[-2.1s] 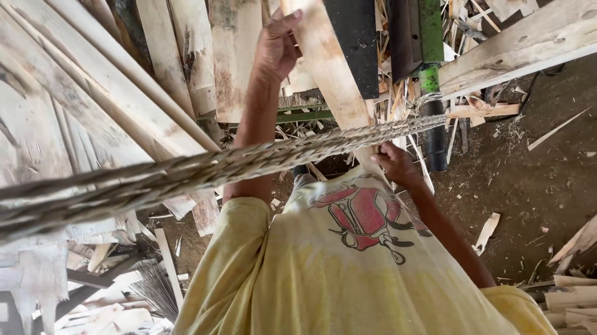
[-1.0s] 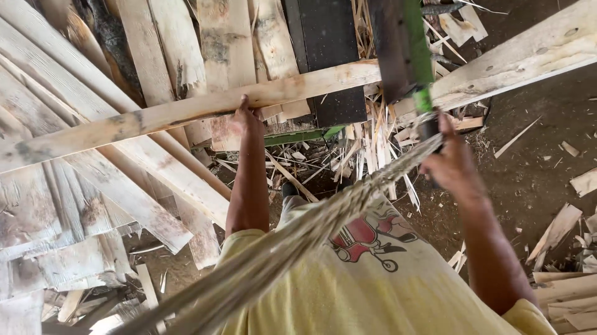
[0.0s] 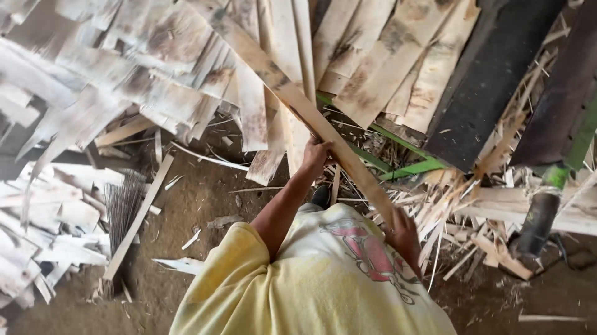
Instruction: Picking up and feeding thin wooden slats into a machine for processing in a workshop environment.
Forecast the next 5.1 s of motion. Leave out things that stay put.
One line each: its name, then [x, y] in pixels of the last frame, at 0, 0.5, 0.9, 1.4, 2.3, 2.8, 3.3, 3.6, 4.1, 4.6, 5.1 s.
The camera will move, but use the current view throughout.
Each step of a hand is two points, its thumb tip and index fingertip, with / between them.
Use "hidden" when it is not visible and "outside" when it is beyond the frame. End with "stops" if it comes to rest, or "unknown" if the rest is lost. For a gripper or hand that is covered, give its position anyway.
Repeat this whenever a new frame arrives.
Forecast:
long wooden slat with grey knot: [298, 104] [306, 100] [320, 71] [319, 62] [285, 69] [277, 75] [177, 77] [1, 75] hidden hidden hidden
bundle of pale wooden slats: [287, 56] [287, 56] [287, 56] [289, 62] [278, 58] [279, 62] [190, 73] [51, 87] hidden hidden hidden
long wooden slat with brown speckled stains: [250, 79] [250, 79] [266, 49] [249, 40] [230, 79] outside outside outside [280, 6] [291, 40] [327, 32]
left hand: [332, 141]/[329, 135] [307, 107]/[291, 94] [278, 135]/[268, 123] [278, 134]/[275, 128] [288, 141]/[290, 140] [274, 60]/[285, 62] [167, 73]/[170, 73] outside [238, 135]/[241, 126] [290, 109]/[287, 101] [314, 26]/[318, 28]
right hand: [391, 223]/[407, 203] [352, 200]/[355, 191] [324, 156]/[344, 138] [323, 140]/[331, 126] [315, 155]/[318, 138] [313, 174]/[317, 150] [283, 155]/[285, 144] [85, 80]/[90, 45] [286, 124]/[300, 93] [319, 139]/[334, 126] [330, 160]/[336, 156]

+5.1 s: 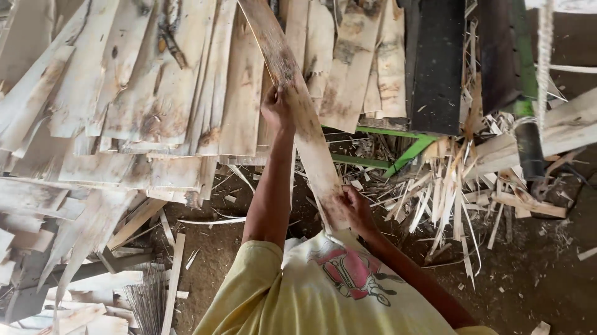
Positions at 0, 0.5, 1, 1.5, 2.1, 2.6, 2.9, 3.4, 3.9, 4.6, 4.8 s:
green cutter blade lever with black handle: [522, 79] [522, 79] [510, 108] [511, 111] [520, 119] [513, 125] [544, 116] [504, 133] [481, 112] stops
braided rope: [544, 61] [544, 61] [400, 71] [392, 124] [420, 149] [423, 159] [510, 173] [372, 180] hidden hidden hidden
long wooden slat with brown speckled stains: [293, 88] [273, 106] [278, 153] [299, 127] [292, 123] [309, 81] [306, 87] [283, 102] [261, 152] [164, 190] hidden
left hand: [279, 87]/[282, 86] [244, 115]/[245, 111] [312, 147]/[318, 150] [287, 130]/[287, 135] [277, 131]/[275, 133] [296, 85]/[282, 84] [294, 89]/[284, 88] [280, 107]/[270, 104] [275, 162]/[270, 159] [100, 203]/[94, 208] [103, 237]/[100, 240]
right hand: [334, 198]/[338, 193] [392, 192]/[391, 184] [531, 196]/[507, 179] [480, 197]/[491, 185] [482, 207]/[492, 194] [475, 207]/[489, 195] [502, 209]/[507, 194] [471, 210]/[476, 204] [409, 205]/[424, 193] [261, 209]/[263, 195] [186, 226]/[184, 209]

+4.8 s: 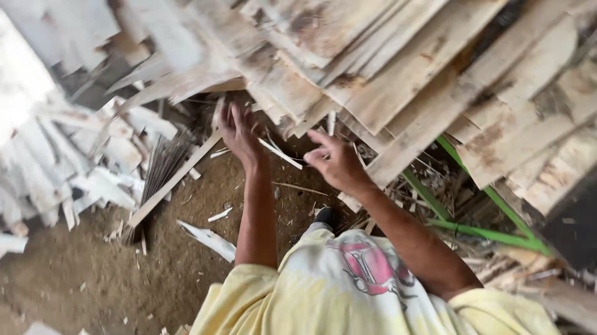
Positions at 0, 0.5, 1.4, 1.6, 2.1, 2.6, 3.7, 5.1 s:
braided rope: hidden hidden hidden hidden hidden outside [439, 308] [431, 206]
tan wooden slat with dark patches: [471, 84] [502, 91] [527, 104] [519, 134] [502, 166] [500, 158] [535, 101] [557, 143]
left hand: [238, 107]/[228, 103] [368, 177]/[368, 166] [383, 178]/[387, 171] [369, 185]/[374, 179] [352, 184]/[354, 178] [417, 131]/[413, 127] [507, 47]/[477, 41] [581, 101]/[587, 83]
right hand: [312, 158]/[316, 136] [366, 215]/[370, 207] [448, 162]/[447, 154] [470, 144]/[491, 140] [467, 152]/[460, 151] [481, 223]/[478, 206] outside outside

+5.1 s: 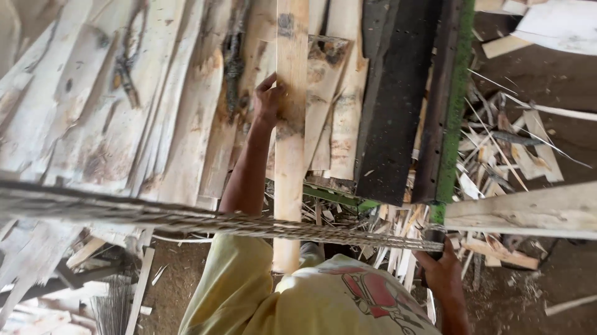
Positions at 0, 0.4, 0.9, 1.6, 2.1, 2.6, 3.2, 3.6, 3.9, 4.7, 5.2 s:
green cutter blade lever with black handle: [448, 163] [459, 170] [453, 174] [452, 182] [460, 180] [440, 181] [450, 166] stops
braided rope: [252, 226] [289, 263] [319, 285] [349, 300] [372, 319] [288, 259] hidden hidden hidden [287, 236] [287, 236]
tan wooden slat with dark patches: [291, 121] [339, 150] [290, 131] [281, 136] [289, 110] [251, 131] [238, 206] outside hidden hidden hidden
wide stained veneer sheet: [319, 93] [319, 93] [319, 93] [319, 93] [319, 93] [319, 93] [319, 93] [319, 93] [319, 93] [319, 115] [364, 141]
left hand: [285, 87]/[280, 75] [320, 182]/[316, 181] [249, 128]/[239, 126] [273, 140]/[266, 140] [283, 111]/[275, 109] [256, 135]/[251, 133] [230, 219]/[229, 213] [23, 289]/[4, 298] [190, 231]/[184, 219] [291, 173]/[298, 176] [337, 208]/[336, 205]
right hand: [417, 252]/[428, 240] [430, 254]/[439, 237] [428, 256]/[439, 237] [424, 261]/[442, 244] [434, 263]/[446, 248] [421, 252]/[426, 240] [373, 233]/[375, 229] [172, 271]/[180, 248] [247, 266]/[251, 253] [355, 235]/[352, 229] [385, 236]/[387, 224]

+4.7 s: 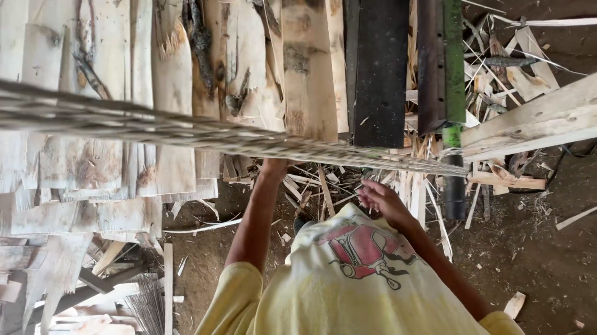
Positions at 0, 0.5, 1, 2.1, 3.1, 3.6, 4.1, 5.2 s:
green cutter blade lever with black handle: [452, 93] [452, 93] [452, 93] [453, 91] [443, 97] [453, 96] [455, 99] [438, 104]
braided rope: [261, 144] [261, 144] [261, 144] [428, 224] [345, 229] [339, 224] [348, 221] [320, 196]
wide stained veneer sheet: [308, 65] [348, 86] [357, 94] [345, 71] [294, 60] [379, 72] [396, 80] [381, 62]
veneer piece with dark-edged forked notch: hidden [305, 87] [324, 83] [286, 82] stops
left hand: [289, 142]/[298, 145] [343, 167]/[342, 165] [318, 155]/[319, 152] [298, 107]/[299, 103] [249, 103]/[247, 108] [362, 121]/[363, 120] [386, 116]/[372, 90] [379, 111]/[370, 81]
right hand: [366, 192]/[362, 187] [396, 187]/[396, 175] [409, 182]/[402, 174] [440, 185]/[448, 167] [426, 178]/[438, 175] [434, 179]/[446, 168] [435, 180]/[451, 157] [416, 189]/[441, 163]

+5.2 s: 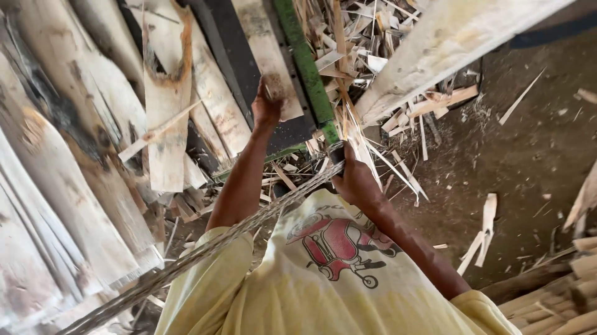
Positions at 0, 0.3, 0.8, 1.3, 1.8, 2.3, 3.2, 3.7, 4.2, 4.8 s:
green cutter blade lever with black handle: [312, 88] [320, 90] [313, 95] [301, 106] [303, 108] [299, 99] [303, 80] stops
braided rope: [229, 237] [244, 229] [228, 237] [188, 271] [197, 280] [219, 278] [237, 229] stops
wide stained veneer sheet: [263, 47] [263, 45] [269, 64] [281, 72] [286, 69] [283, 74] [280, 93] [271, 93] [269, 82] [262, 96]
left hand: [284, 99]/[260, 73] [284, 98]/[261, 71] [285, 100]/[259, 74] [287, 98]/[264, 75] [284, 96]/[269, 74] [280, 96]/[263, 73] [282, 126]/[271, 113] [279, 132]/[276, 128] [275, 137]/[270, 128] [266, 130]/[263, 124]
right hand: [335, 175]/[348, 139] [335, 177]/[346, 142] [331, 179]/[342, 144] [330, 178]/[334, 153] [330, 177]/[335, 155] [333, 174]/[339, 149] [335, 150]/[336, 137] [304, 138]/[302, 119] [299, 123]/[297, 116] [296, 97]/[287, 98]

